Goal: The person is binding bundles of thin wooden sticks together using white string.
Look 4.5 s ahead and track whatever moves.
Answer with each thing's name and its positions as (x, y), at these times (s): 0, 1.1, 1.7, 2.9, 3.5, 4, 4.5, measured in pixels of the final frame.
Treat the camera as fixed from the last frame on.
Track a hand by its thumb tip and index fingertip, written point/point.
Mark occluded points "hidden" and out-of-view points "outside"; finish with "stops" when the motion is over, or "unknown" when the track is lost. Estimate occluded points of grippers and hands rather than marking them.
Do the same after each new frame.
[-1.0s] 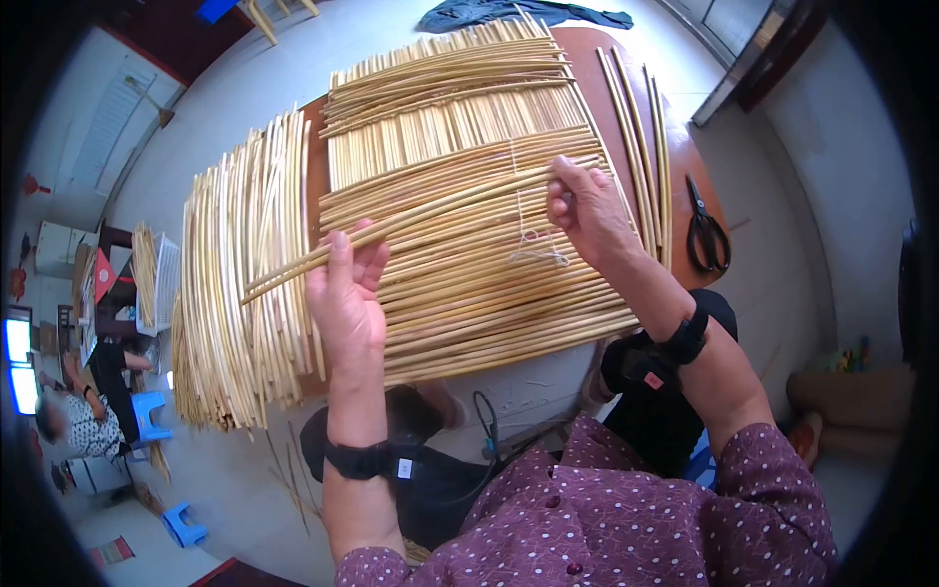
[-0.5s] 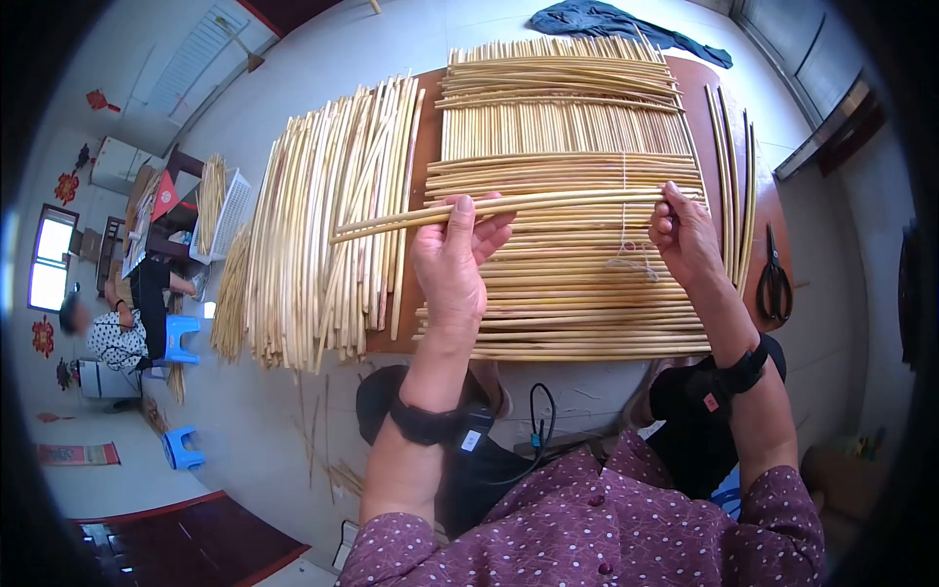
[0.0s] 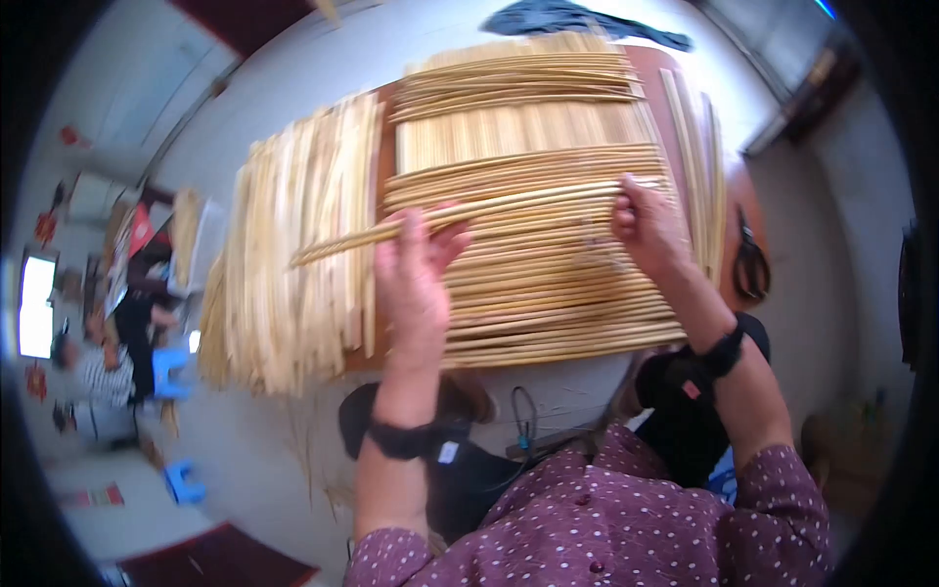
pair of thin wooden sticks: (472, 210) (512, 202) (474, 216) (500, 209) (528, 205) (518, 202) (504, 212)
left hand: (412, 214)/(421, 210) (422, 217)/(432, 211) (408, 223)/(415, 217) (404, 223)/(414, 221) (412, 224)/(422, 219) (421, 219)/(427, 217) (463, 217)/(454, 215)

